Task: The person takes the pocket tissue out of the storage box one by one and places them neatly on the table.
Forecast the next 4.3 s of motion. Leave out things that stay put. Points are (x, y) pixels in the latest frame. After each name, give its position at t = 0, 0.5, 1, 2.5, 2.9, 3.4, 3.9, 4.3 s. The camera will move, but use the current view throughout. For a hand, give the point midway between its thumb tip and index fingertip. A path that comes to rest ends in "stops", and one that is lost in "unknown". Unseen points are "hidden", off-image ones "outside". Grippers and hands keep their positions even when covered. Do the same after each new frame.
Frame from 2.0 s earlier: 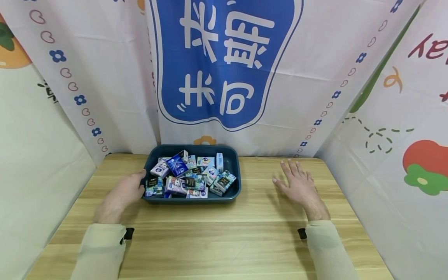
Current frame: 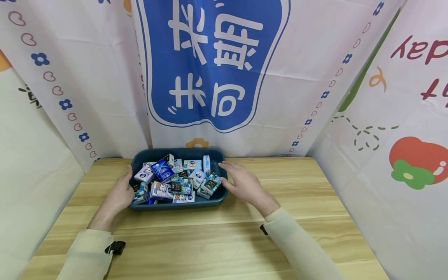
teal and black tissue pack: (181, 186) (181, 186) (179, 186) (188, 179) (196, 172) (219, 163) (233, 160) (234, 162)
right hand: (213, 172) (187, 181) (170, 189) (179, 181) (189, 173) (211, 163) (223, 160) (224, 161)

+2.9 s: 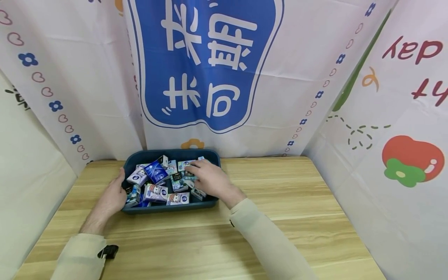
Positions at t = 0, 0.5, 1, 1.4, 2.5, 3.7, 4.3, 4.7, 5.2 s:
teal and black tissue pack: (192, 173) (214, 164) (229, 161) (230, 162) (224, 164) stops
right hand: (184, 174) (206, 164) (219, 161) (219, 162) (215, 164) (196, 169) (192, 187) (195, 188) (191, 185)

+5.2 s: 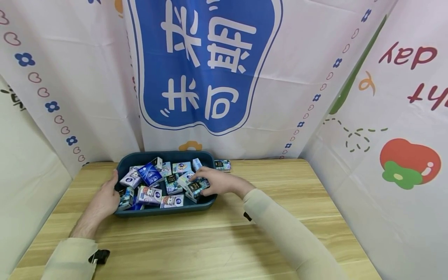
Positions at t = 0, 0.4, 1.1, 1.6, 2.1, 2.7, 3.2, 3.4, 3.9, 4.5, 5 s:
teal and black tissue pack: (199, 186) (199, 180) (217, 162) (234, 155) (241, 158) (243, 165) stops
right hand: (189, 187) (190, 179) (209, 162) (225, 156) (233, 159) (235, 164) (234, 165) (233, 165) (232, 164) (230, 164) (227, 154)

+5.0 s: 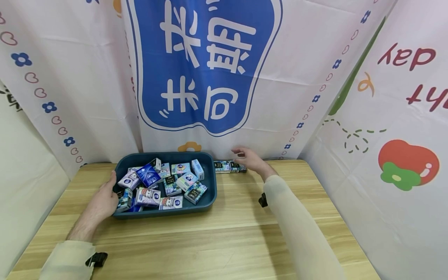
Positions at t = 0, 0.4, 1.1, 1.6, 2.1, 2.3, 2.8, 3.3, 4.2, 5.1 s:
right hand: (227, 155) (214, 157) (199, 162) (190, 162) (187, 163) (186, 163) (188, 165) (187, 164) (193, 160) (197, 161)

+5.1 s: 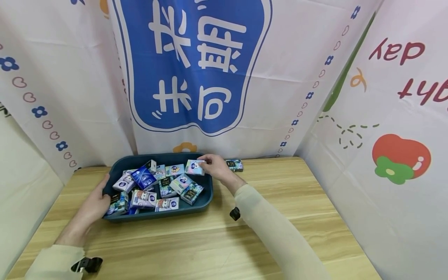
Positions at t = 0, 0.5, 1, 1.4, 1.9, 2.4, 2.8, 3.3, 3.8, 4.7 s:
pastel blue tissue pack: (195, 167) (195, 168) (200, 166) (210, 162) (223, 159) (237, 157) (246, 156) (253, 158) (253, 163) (249, 163)
right hand: (192, 162) (192, 162) (197, 161) (208, 157) (222, 153) (236, 152) (245, 152) (250, 153) (250, 156) (245, 161)

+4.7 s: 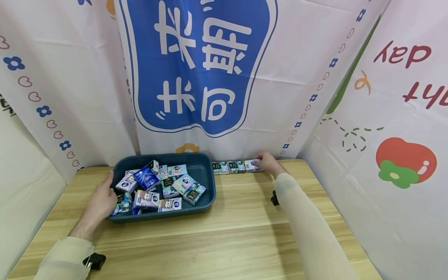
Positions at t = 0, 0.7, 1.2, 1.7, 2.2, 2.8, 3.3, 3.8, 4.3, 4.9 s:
right hand: (247, 162) (244, 155) (232, 154) (218, 157) (201, 164) (183, 173) (178, 179) (176, 179) (175, 179) (175, 175)

